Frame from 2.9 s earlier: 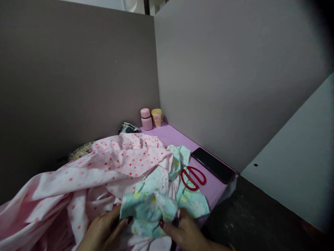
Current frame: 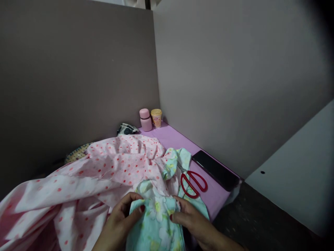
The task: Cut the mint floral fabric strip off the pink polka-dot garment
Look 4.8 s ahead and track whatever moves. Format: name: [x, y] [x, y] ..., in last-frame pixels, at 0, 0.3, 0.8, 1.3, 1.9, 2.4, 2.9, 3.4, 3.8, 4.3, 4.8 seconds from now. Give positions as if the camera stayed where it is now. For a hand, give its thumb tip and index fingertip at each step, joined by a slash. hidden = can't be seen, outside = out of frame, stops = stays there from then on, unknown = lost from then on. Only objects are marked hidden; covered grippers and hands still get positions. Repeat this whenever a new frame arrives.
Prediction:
mint floral fabric strip of the pink polka-dot garment: [157, 220] [153, 222] [148, 215] [147, 213] [153, 213] [154, 212] [154, 211] [159, 208] [155, 212] [156, 210] [153, 204]
red-handled scissors: [191, 181] [191, 181] [191, 181] [191, 181] [191, 181] [191, 181] [191, 181] [191, 182] [203, 179] [202, 186] [201, 196]
left hand: [145, 203]/[141, 204] [139, 209]/[135, 197] [137, 201]/[136, 183] [134, 190]/[131, 182] [161, 243]/[157, 208] [156, 245]/[164, 226] outside/[162, 230] [145, 232]/[148, 207] [142, 205]/[134, 203] [148, 203]/[142, 201] [171, 228]/[168, 215]
right hand: [172, 220]/[162, 202] [166, 218]/[158, 201] [164, 182]/[162, 178] [160, 200]/[161, 184] [172, 195]/[175, 176] [151, 186]/[140, 183] [180, 199]/[156, 193] [191, 184]/[187, 177] [202, 186]/[195, 172] unknown

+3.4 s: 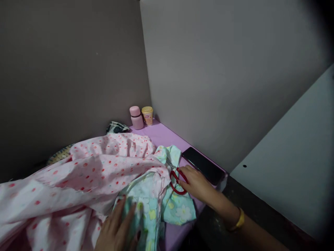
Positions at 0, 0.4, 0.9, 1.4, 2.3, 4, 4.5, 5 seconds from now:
mint floral fabric strip of the pink polka-dot garment: [145, 206] [142, 211] [142, 209] [139, 202] [137, 205] hidden [138, 206] [136, 206]
red-handled scissors: [177, 178] [189, 175] [187, 181] [184, 190] [192, 206] [175, 201] stops
left hand: [129, 231]/[133, 206] [127, 205]/[120, 203] [133, 202]/[129, 200] [157, 225]/[154, 213] [146, 217]/[146, 199] unknown
right hand: [179, 180]/[175, 173] [189, 182]/[184, 168] unknown

